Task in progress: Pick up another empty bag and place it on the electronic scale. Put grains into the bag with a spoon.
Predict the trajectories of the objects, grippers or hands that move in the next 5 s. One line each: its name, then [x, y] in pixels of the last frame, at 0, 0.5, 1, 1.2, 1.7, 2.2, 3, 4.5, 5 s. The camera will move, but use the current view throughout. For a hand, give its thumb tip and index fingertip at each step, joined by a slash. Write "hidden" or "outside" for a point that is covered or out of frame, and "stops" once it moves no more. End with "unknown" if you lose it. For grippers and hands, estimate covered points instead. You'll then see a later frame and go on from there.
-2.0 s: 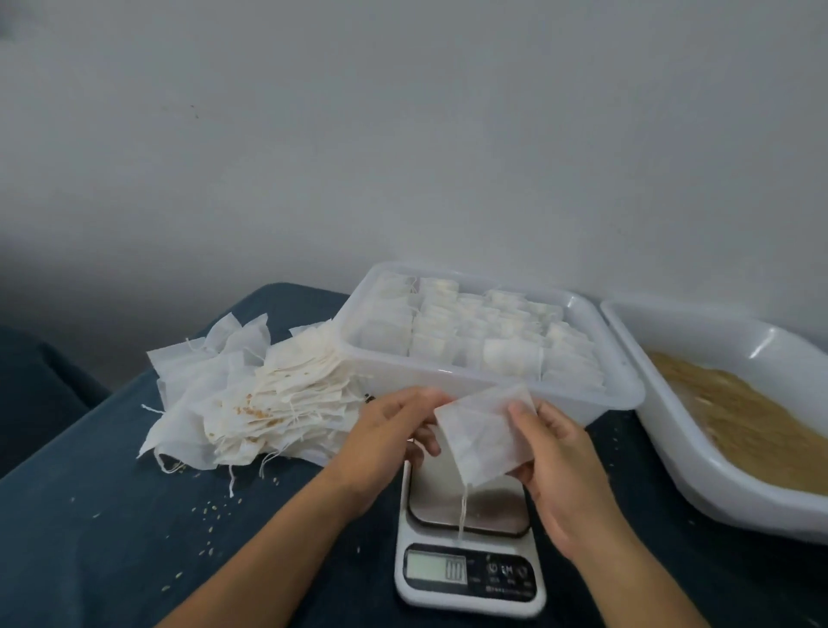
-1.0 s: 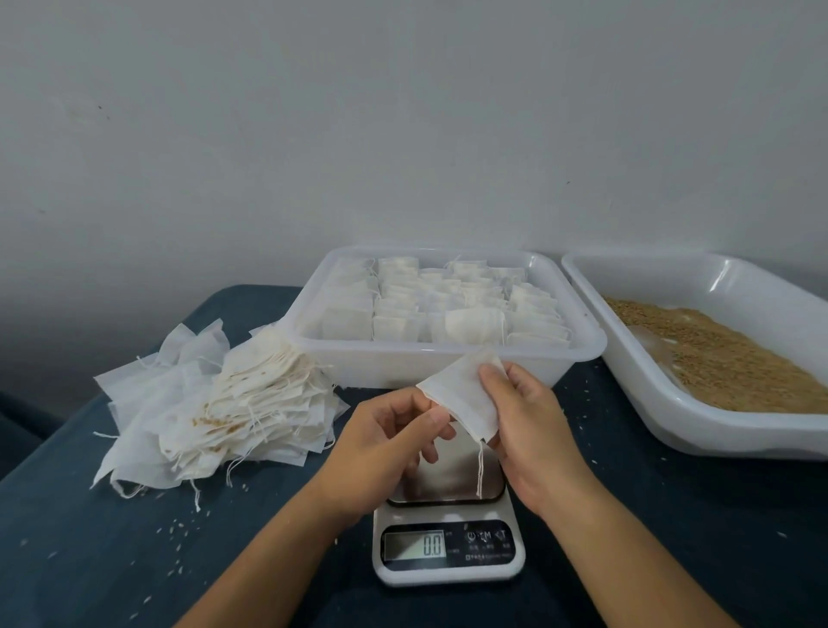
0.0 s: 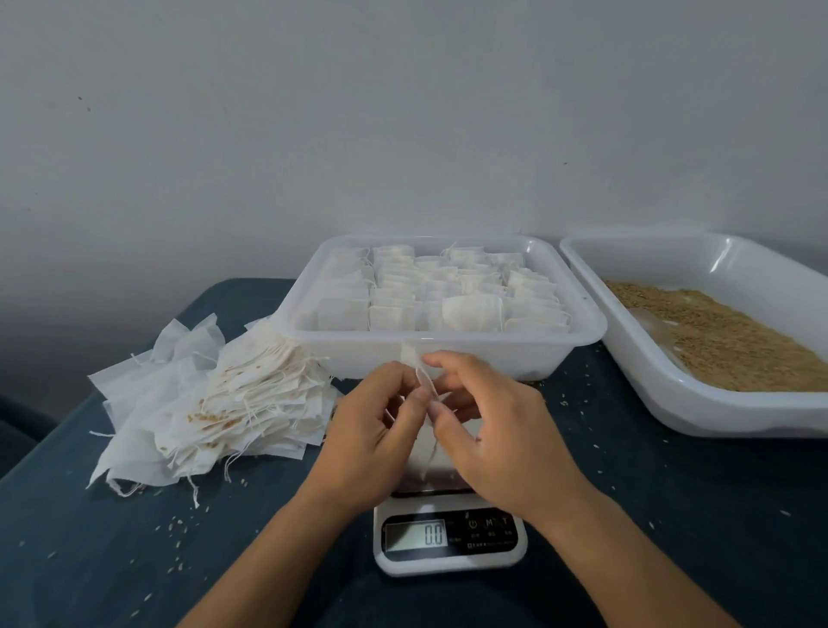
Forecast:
white drawstring filter bag: [420, 375] [415, 398] [431, 410] [421, 405] [442, 395] [433, 408] [393, 353] [442, 381] [446, 385]
clear plastic scoop: [655, 330] [655, 330] [655, 330] [655, 330] [655, 330] [655, 330] [655, 330] [684, 315] [695, 314]
left hand: [424, 385]/[430, 405] [391, 400]/[389, 416] [429, 411]/[444, 368] [434, 429]/[456, 392] [454, 440]/[470, 413] [462, 431]/[471, 406] [425, 364]/[415, 342] [475, 398]/[467, 386] [472, 399]/[467, 387]
right hand: [425, 404]/[422, 355] [452, 414]/[424, 399] [433, 410]/[435, 415] [443, 405]/[440, 413] [456, 410]/[472, 428] [441, 424]/[449, 426] [509, 354]/[493, 365] [711, 327]/[727, 342] [722, 308]/[746, 323]

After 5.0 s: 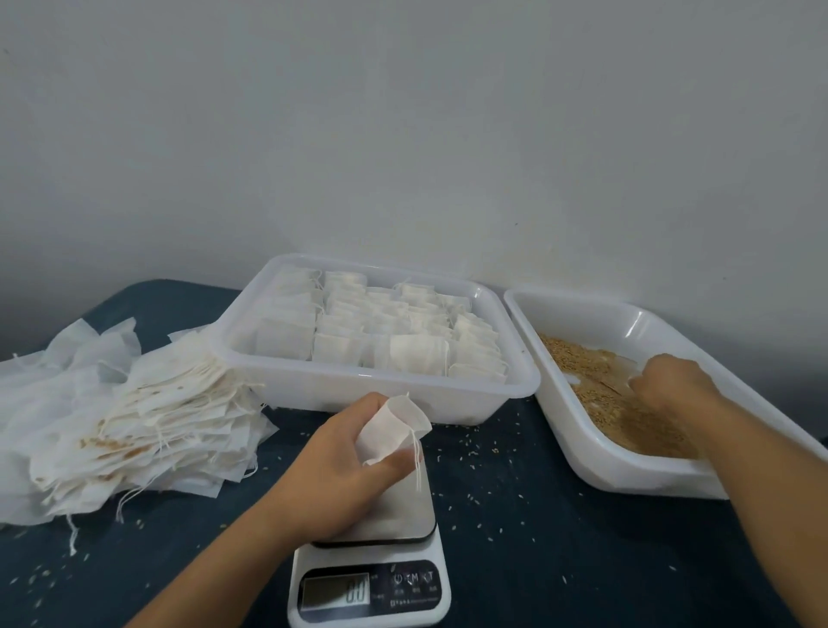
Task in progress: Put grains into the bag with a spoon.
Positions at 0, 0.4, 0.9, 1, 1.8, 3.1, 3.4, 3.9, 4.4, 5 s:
white drawstring filter bag: [391, 431] [395, 433] [384, 424] [375, 417] [355, 409] [369, 418] [354, 407] [358, 403] [362, 459] [395, 428]
clear plastic scoop: [613, 377] [563, 353] [576, 302] [565, 292] [447, 392] [439, 392] [431, 382] [424, 319] [377, 302] [429, 292]
left hand: [415, 448]/[411, 435] [416, 449]/[412, 435] [408, 443]/[407, 419] [399, 440]/[399, 414] [379, 427]/[373, 406] [392, 436]/[384, 414] [384, 419]/[374, 409] [383, 432]/[395, 414] [405, 453]/[429, 437] [386, 406]/[394, 411]
right hand: [634, 375]/[652, 390] [568, 361]/[566, 370] [600, 326]/[597, 330] [597, 319]/[588, 321] [542, 386]/[511, 372] [526, 369]/[501, 356] [531, 382]/[503, 366] [457, 407]/[444, 390] [392, 419]/[416, 413] [423, 391]/[453, 400]

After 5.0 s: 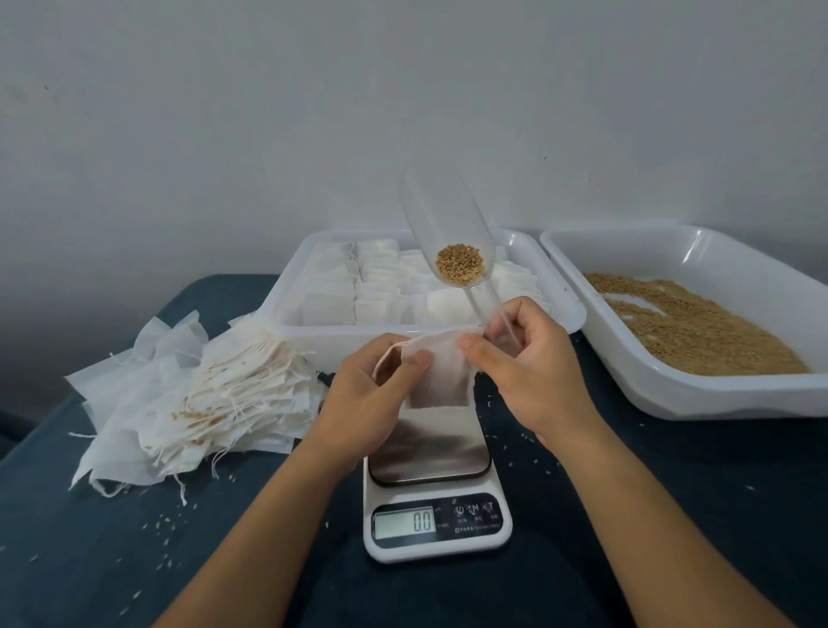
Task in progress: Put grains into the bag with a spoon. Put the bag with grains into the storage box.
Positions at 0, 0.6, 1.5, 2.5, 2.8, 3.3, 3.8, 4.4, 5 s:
white drawstring filter bag: [437, 373] [452, 360] [424, 350] [433, 362] [437, 350] [463, 321] [560, 265] [608, 257] [619, 260]
clear plastic scoop: [452, 236] [489, 203] [578, 234] [635, 330] stops
left hand: [426, 354]/[434, 358] [461, 401]/[462, 368] [444, 379]/[442, 371] [454, 378]/[434, 394] [450, 378]/[433, 392] [476, 360]/[480, 347] [560, 285]/[555, 282] [601, 279]/[603, 274] [608, 279]/[614, 275]
right hand: [460, 335]/[491, 339] [470, 319]/[500, 325] [578, 296]/[596, 285] [445, 337]/[440, 326] [449, 310]/[450, 313] [499, 280]/[485, 275] [604, 260]/[604, 261] [646, 262]/[648, 265] [655, 268]/[654, 271]

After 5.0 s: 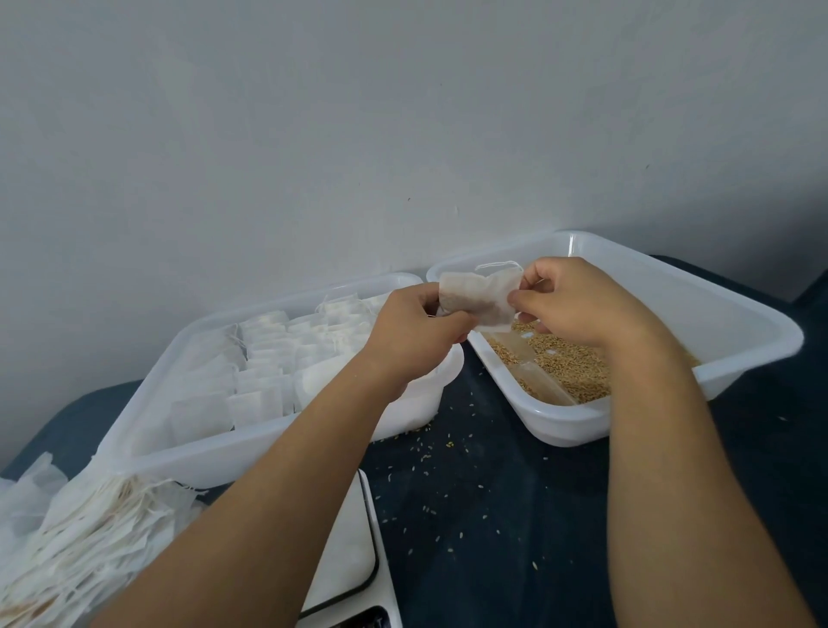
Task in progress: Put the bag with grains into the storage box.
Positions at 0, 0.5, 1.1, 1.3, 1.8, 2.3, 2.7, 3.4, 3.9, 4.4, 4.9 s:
white drawstring filter bag: [479, 295] [481, 297] [479, 294] [454, 292] [363, 403] [249, 466] [285, 525] [315, 521] stops
left hand: [463, 322]/[470, 315] [466, 323]/[476, 314] [465, 322]/[476, 305] [460, 322]/[463, 308] [345, 373]/[341, 375] [228, 440]/[235, 450] [246, 483]/[240, 496] [218, 474]/[218, 476] [230, 474]/[236, 489] [235, 475]/[238, 488] [238, 475]/[239, 489]
right hand: [510, 298]/[509, 300] [483, 320]/[489, 298] [484, 310]/[485, 283] [487, 277]/[477, 251] [340, 361]/[322, 333] [272, 445]/[277, 455] [306, 471]/[307, 478] [376, 427]/[373, 443] [389, 451]/[382, 470] [321, 556]/[327, 571] [395, 519]/[404, 538]

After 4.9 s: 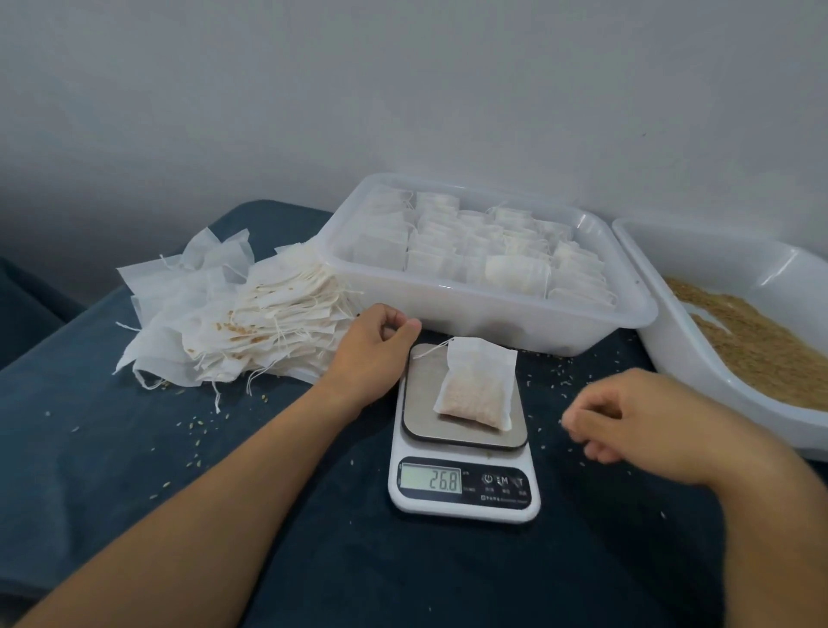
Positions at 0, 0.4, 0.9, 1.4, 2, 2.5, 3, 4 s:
white drawstring filter bag: [477, 383] [475, 384] [501, 306] [614, 204] [709, 229] [726, 240] [732, 244] [730, 254]
left hand: [412, 317]/[407, 329] [422, 315]/[415, 325] [497, 337]/[483, 290] [601, 254]/[604, 244] [702, 252]/[685, 236] [716, 262]/[701, 234] [720, 265]/[702, 241] [732, 269]/[708, 244]
right hand: [556, 414]/[557, 433] [488, 339]/[492, 343] [525, 265]/[536, 255] [713, 157]/[702, 138] [735, 240]/[738, 248] [715, 266]/[727, 237] [719, 267]/[736, 241] [705, 284]/[722, 255]

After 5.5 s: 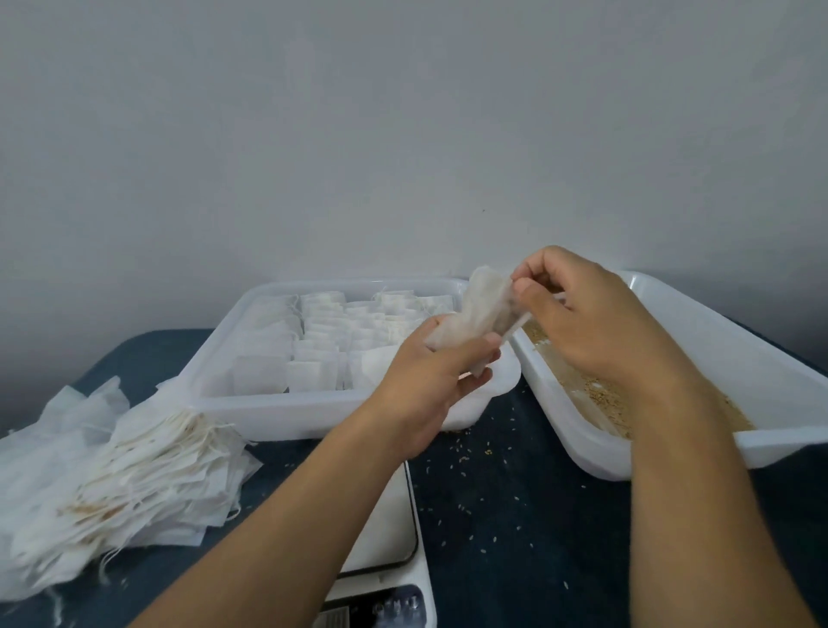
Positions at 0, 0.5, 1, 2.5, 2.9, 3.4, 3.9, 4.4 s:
white drawstring filter bag: [476, 313] [352, 415] [319, 457] [359, 488] [359, 488] [342, 482] [340, 428] [436, 289]
left hand: [499, 338]/[483, 326] [345, 378]/[348, 392] [314, 429]/[317, 438] [290, 447]/[292, 453] [292, 446]/[292, 453] [290, 434]/[294, 452] [343, 472]/[353, 430] [430, 309]/[427, 303]
right hand: [519, 279]/[508, 286] [370, 364]/[364, 351] [347, 439]/[344, 407] [403, 420]/[402, 448] [370, 431]/[374, 450] [351, 440]/[360, 451] [352, 396]/[367, 402] [470, 276]/[473, 260]

